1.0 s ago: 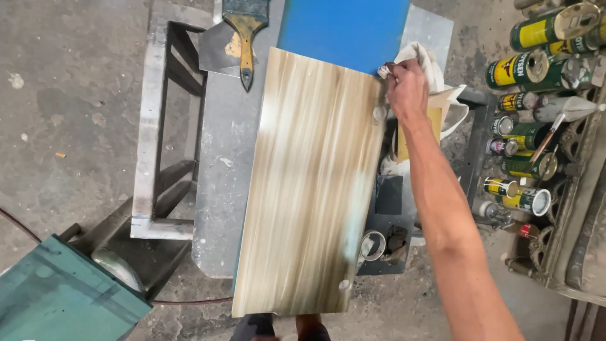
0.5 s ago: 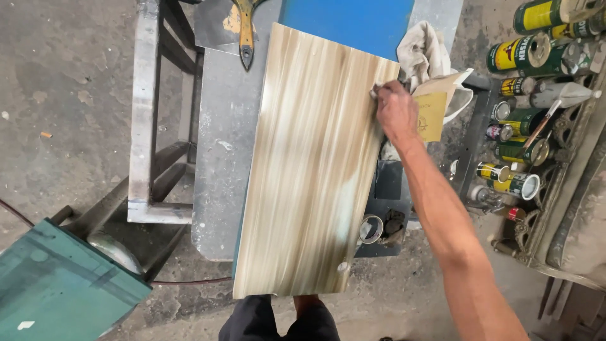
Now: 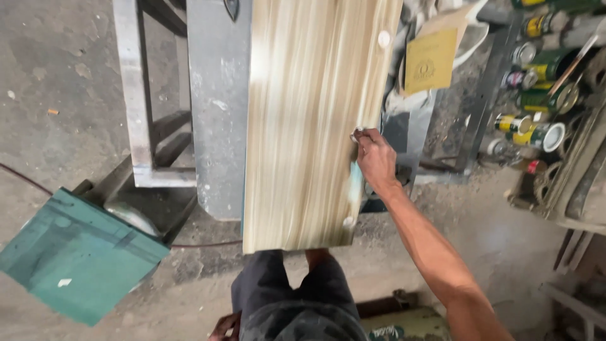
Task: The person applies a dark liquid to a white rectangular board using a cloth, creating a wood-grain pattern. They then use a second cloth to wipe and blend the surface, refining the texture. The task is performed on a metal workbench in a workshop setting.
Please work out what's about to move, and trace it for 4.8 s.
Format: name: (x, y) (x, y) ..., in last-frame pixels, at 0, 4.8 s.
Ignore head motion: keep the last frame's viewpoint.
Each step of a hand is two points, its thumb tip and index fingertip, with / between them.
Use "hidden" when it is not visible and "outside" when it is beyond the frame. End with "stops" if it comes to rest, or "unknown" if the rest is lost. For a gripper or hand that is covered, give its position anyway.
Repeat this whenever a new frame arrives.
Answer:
small stained white rag: (358, 135) outside
right hand: (362, 141)/(358, 139) outside

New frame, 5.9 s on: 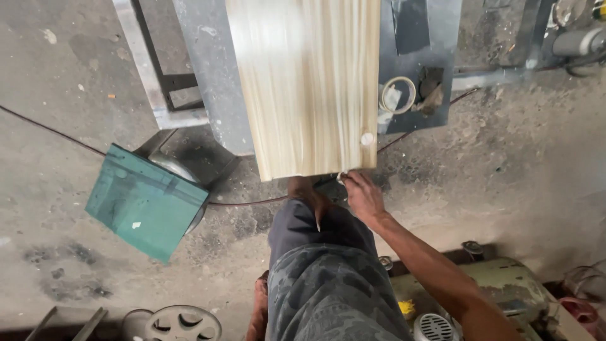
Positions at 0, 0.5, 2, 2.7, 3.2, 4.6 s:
small stained white rag: (342, 177) (350, 234) outside (330, 140) (305, 101) (314, 165)
left hand: (291, 310)/(292, 303) (275, 246)/(276, 232) (218, 41)/(207, 13) (224, 49)/(213, 22) (216, 45)/(207, 18) (223, 49)/(212, 21)
right hand: (345, 186)/(342, 181) (346, 221)/(344, 208) outside (330, 149)/(326, 143) (316, 113)/(316, 109) (315, 175)/(310, 170)

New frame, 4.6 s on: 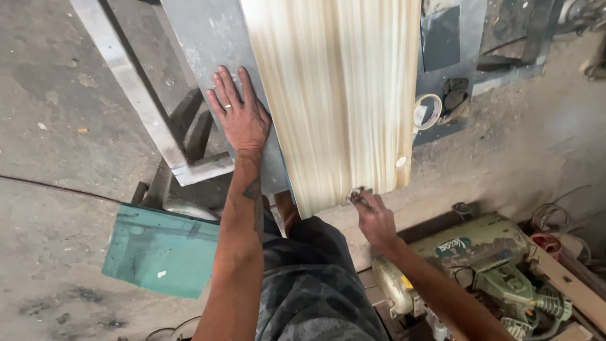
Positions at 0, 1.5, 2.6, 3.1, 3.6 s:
small stained white rag: (357, 196) outside outside (235, 24) (302, 193)
right hand: (360, 207)/(353, 202) outside outside (241, 31)/(233, 33) (292, 204)/(288, 202)

